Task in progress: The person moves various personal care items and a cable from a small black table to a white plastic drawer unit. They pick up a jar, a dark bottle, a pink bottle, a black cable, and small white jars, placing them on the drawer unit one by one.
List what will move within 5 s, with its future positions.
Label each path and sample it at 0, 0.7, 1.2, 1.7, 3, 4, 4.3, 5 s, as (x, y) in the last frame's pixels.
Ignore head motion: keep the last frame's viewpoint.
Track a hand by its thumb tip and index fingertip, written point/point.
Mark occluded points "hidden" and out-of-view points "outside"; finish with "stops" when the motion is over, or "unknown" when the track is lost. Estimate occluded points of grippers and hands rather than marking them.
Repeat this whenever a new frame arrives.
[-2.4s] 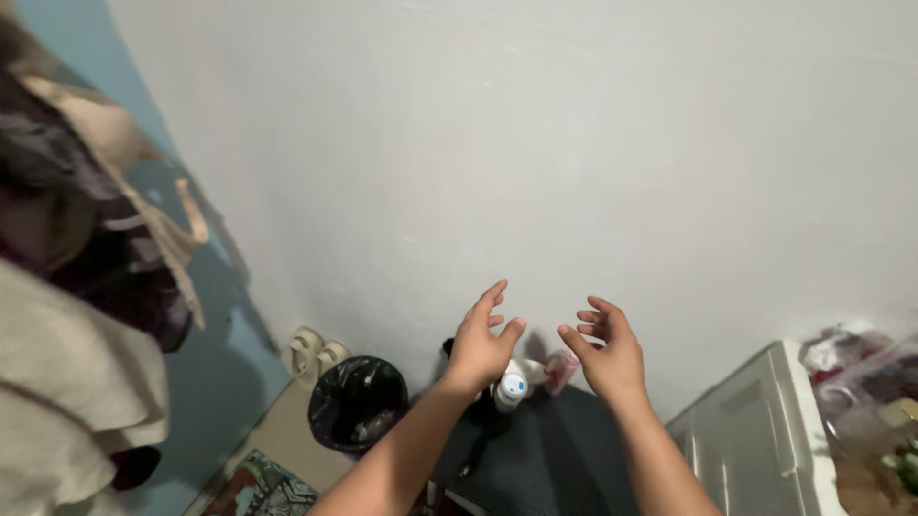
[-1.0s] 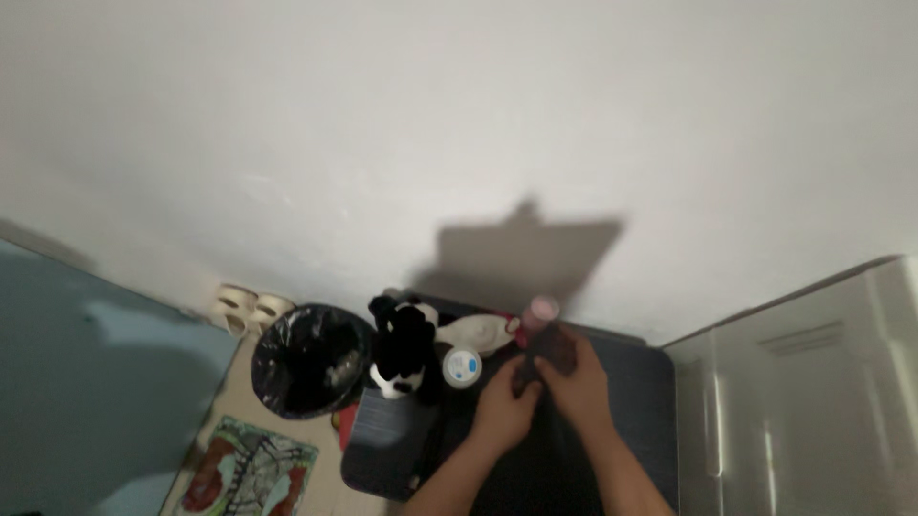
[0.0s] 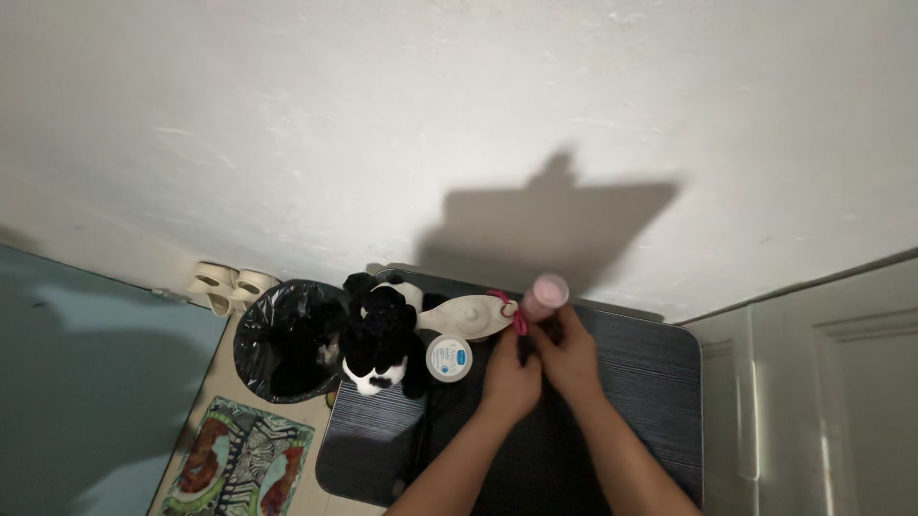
pink spray bottle with clear cap: (542, 300) (773, 357) hidden hidden hidden hidden hidden hidden
left hand: (534, 352)/(518, 314) (689, 449)/(651, 349) unknown
right hand: (531, 329)/(541, 311) (692, 396)/(707, 335) unknown

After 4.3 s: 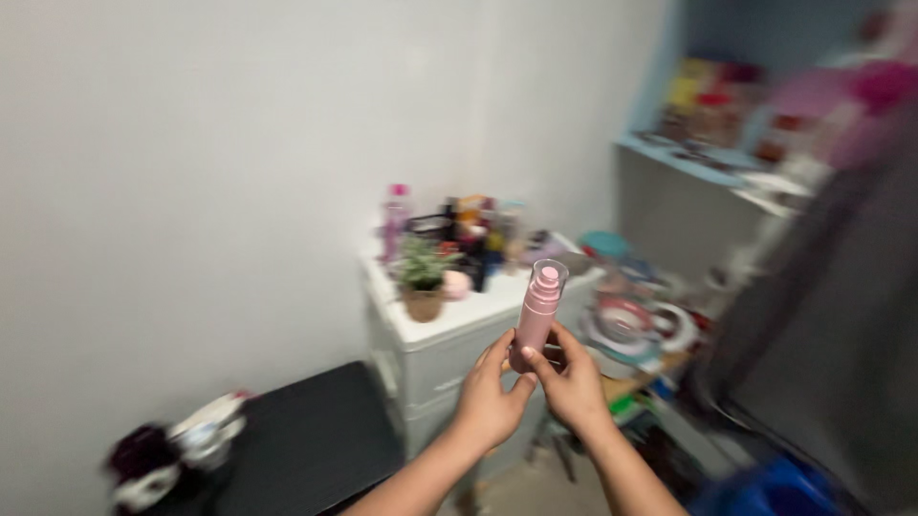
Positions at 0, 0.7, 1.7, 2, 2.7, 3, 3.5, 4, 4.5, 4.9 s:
pink spray bottle with clear cap: (538, 315) (685, 369) (671, 305) (702, 267) (703, 232) (675, 227) (564, 218) (509, 205) (494, 206) (488, 219)
left hand: (531, 380)/(509, 333) (658, 430)/(645, 376) (635, 357)/(630, 324) (669, 315)/(666, 284) (684, 267)/(676, 243) (653, 266)/(644, 245) (557, 251)/(543, 233) (508, 242)/(490, 221) (501, 266)/(490, 251) (505, 267)/(493, 256)
right hand: (526, 351)/(535, 320) (658, 405)/(679, 376) (650, 338)/(665, 314) (682, 302)/(697, 281) (686, 268)/(693, 250) (658, 260)/(663, 245) (558, 248)/(558, 232) (502, 233)/(512, 216) (489, 224)/(501, 203) (482, 241)/(494, 221)

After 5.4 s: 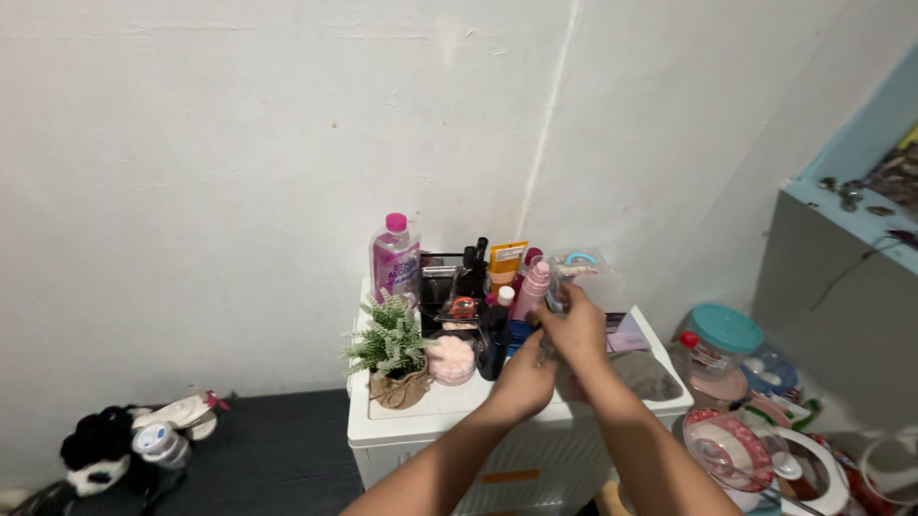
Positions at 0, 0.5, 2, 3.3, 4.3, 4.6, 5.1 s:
left hand: (553, 360)/(543, 328) (594, 378)/(581, 328) (482, 423)/(450, 364) outside outside/(17, 486) (71, 470)/(52, 427) (66, 406)/(53, 374)
right hand: (536, 306)/(563, 285) (624, 347)/(650, 321) (507, 396)/(522, 355) outside/(221, 456) (125, 488)/(158, 425) (138, 428)/(164, 376) (110, 379)/(137, 340)

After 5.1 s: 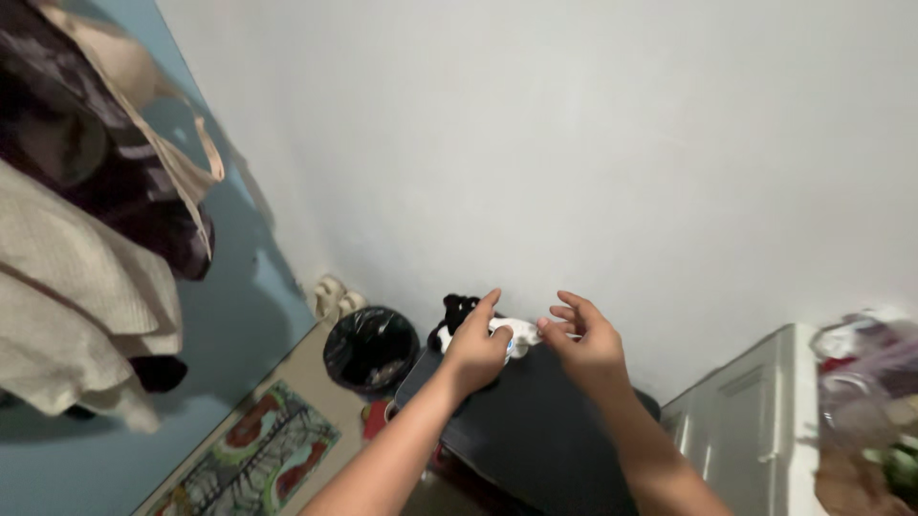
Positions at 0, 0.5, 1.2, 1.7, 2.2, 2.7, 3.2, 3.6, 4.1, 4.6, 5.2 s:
bundled black power cable: (455, 441) (455, 441) (468, 389) (471, 393) (503, 320) (538, 269) (556, 277) (563, 307) (608, 419) outside outside
left hand: (506, 327)/(495, 290) (479, 360)/(472, 338) (459, 389)/(458, 378) (464, 394)/(461, 386) (499, 335)/(498, 319) (529, 286)/(535, 264) (541, 300)/(545, 278) (550, 324)/(556, 297) (586, 419)/(592, 384) outside outside
right hand: (543, 323)/(560, 296) (504, 361)/(517, 345) (471, 397)/(479, 397) (473, 407)/(481, 405) (507, 333)/(515, 325) (544, 282)/(557, 275) (559, 292)/(571, 286) (567, 317)/(579, 307) (601, 414)/(620, 397) outside outside

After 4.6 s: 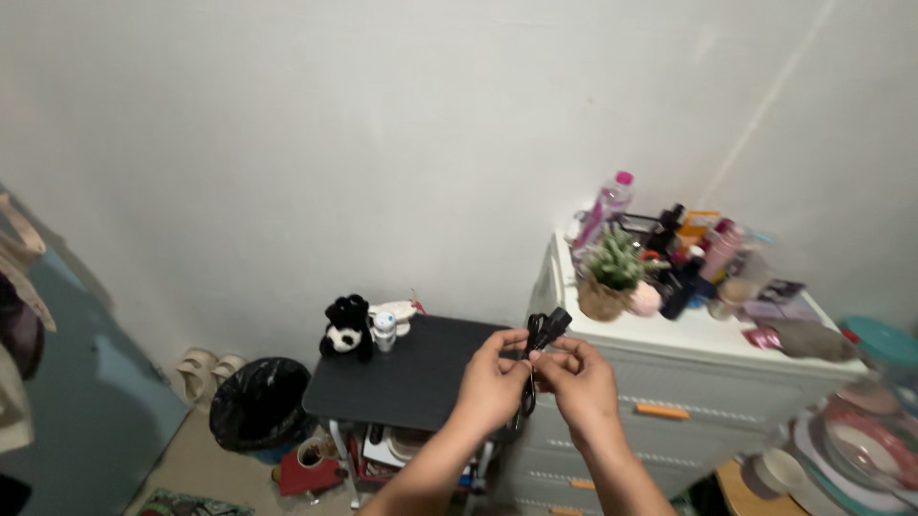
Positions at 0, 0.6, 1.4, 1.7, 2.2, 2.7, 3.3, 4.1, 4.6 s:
bundled black power cable: (535, 354) (620, 432) (819, 512) outside outside outside outside outside outside
left hand: (529, 360)/(526, 335) (578, 408)/(576, 376) (730, 485)/(738, 451) outside outside outside outside outside (802, 349)/(797, 325)
right hand: (538, 356)/(550, 342) (590, 402)/(605, 385) (749, 484)/(771, 473) outside outside outside outside outside (805, 346)/(807, 335)

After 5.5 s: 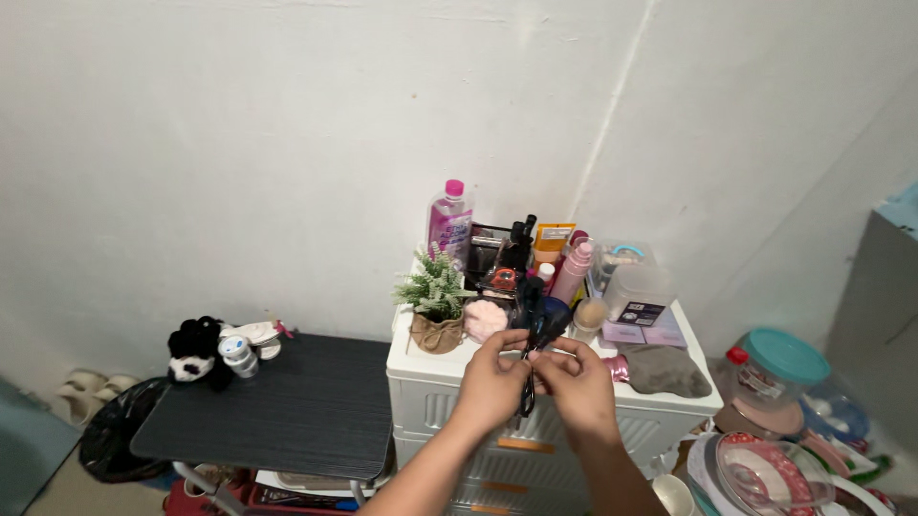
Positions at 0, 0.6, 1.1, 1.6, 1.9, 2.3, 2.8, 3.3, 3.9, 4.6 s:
bundled black power cable: (535, 351) (564, 356) (538, 362) (545, 360) (528, 366) stops
left hand: (527, 362)/(526, 334) (541, 377)/(543, 349) (508, 366)/(520, 356) (539, 365)/(533, 329) (569, 357)/(557, 310) (606, 352)/(590, 295) (545, 377)/(521, 321) (400, 406)/(372, 347) (213, 462)/(204, 391) (145, 489)/(135, 415)
right hand: (539, 358)/(550, 343) (567, 355)/(568, 359) (568, 371)/(561, 374) (588, 357)/(589, 361) (625, 344)/(636, 335) (656, 348)/(675, 327) (589, 362)/(603, 332) (453, 382)/(467, 348) (311, 432)/(348, 390) (260, 440)/(295, 395)

